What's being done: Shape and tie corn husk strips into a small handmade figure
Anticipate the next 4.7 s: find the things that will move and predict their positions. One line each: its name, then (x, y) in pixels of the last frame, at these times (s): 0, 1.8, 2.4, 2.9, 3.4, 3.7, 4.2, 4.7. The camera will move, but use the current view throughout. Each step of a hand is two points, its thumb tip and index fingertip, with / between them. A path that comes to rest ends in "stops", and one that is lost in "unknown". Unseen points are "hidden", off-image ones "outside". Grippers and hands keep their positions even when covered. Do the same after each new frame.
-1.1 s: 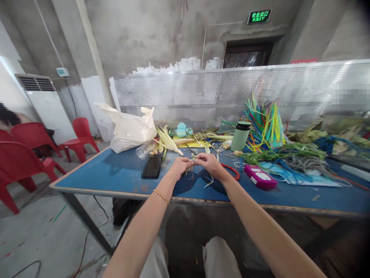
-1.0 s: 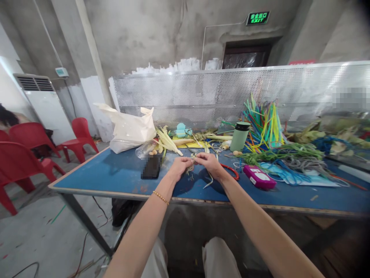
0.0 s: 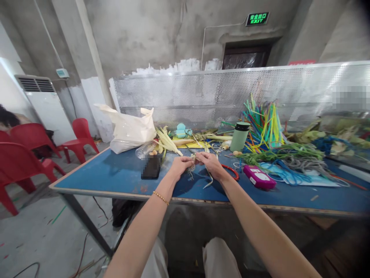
bunch of pale corn husks: (167, 141) (167, 141) (167, 141) (167, 141) (167, 141) (167, 141) (173, 137) (182, 135)
left hand: (199, 163)/(195, 163) (192, 155)/(191, 158) (196, 160)/(192, 163) (184, 155)/(182, 157) (186, 157)/(184, 157) (178, 153)/(179, 156) (181, 156)/(181, 158) (189, 148)/(187, 150)
right hand: (195, 154)/(195, 160) (193, 160)/(194, 161) (193, 160)/(195, 163) (199, 157)/(204, 160) (190, 159)/(193, 162) (180, 147)/(180, 152) (181, 151)/(183, 153) (186, 155)/(187, 155)

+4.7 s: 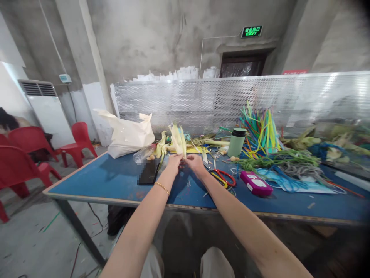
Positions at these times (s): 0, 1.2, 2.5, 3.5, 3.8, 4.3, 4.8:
bunch of pale corn husks: (179, 141) (182, 144) (171, 141) (187, 148) (185, 150) (190, 150) (178, 139)

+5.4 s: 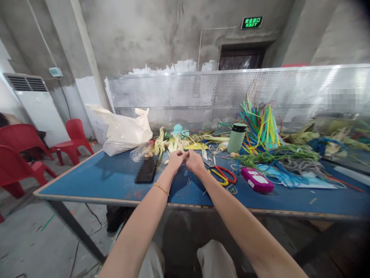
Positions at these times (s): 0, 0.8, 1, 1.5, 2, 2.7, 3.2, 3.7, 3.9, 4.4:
right hand: (185, 159)/(187, 156) (184, 153)/(185, 155) (182, 151)/(185, 154) (183, 153)/(186, 154) (186, 156)/(186, 157) (186, 156)/(186, 158) (187, 156)/(186, 156) (187, 153)/(187, 154) stops

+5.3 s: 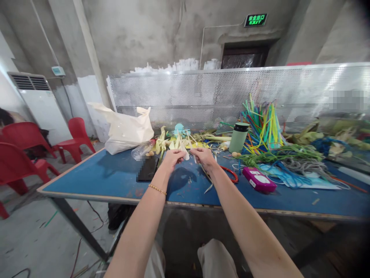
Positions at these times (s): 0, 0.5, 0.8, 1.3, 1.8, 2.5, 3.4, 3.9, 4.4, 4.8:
left hand: (188, 153)/(185, 155) (188, 155)/(183, 158) (186, 153)/(184, 157) (187, 155)/(184, 157) (187, 156)/(184, 159) (185, 157)/(183, 160) (188, 154)/(183, 158) (187, 154)/(184, 156) (167, 139)/(171, 144) (187, 151)/(185, 153)
right hand: (188, 150)/(192, 153) (183, 152)/(190, 157) (183, 154)/(190, 158) (185, 154)/(190, 157) (186, 156)/(187, 159) (187, 158)/(188, 160) (186, 156)/(190, 159) (187, 155)/(189, 158) unknown

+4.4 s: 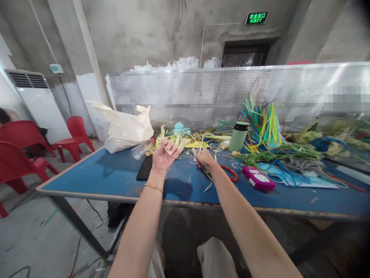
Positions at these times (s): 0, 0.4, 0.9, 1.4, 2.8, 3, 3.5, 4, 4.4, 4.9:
single corn husk leaf: (180, 149) (183, 149) (184, 148) (191, 152) hidden hidden (191, 136) (179, 143) (181, 143) (196, 144)
left hand: (167, 138)/(172, 143) (188, 150)/(186, 152) (190, 153)/(186, 156) (192, 160)/(190, 161) unknown

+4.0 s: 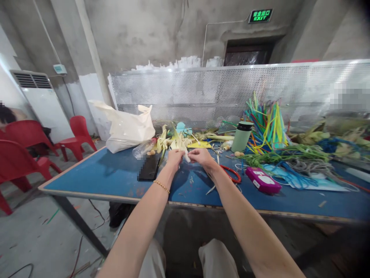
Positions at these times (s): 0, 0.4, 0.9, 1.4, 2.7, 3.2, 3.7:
bunch of pale corn husks: (178, 144) (178, 144) (178, 144) (178, 144) (198, 142) (202, 142) (203, 143)
single corn husk leaf: (181, 144) (182, 143) (198, 144) (196, 158) (197, 164) stops
left hand: (187, 153)/(182, 155) (187, 146)/(182, 152) (195, 163)/(193, 165) (178, 156)/(171, 154) (186, 159)/(184, 158) unknown
right hand: (187, 156)/(188, 156) (187, 153)/(190, 156) (199, 147)/(197, 151) (198, 158)/(197, 160) (187, 150)/(192, 154) (194, 147)/(196, 152) (193, 147)/(197, 151)

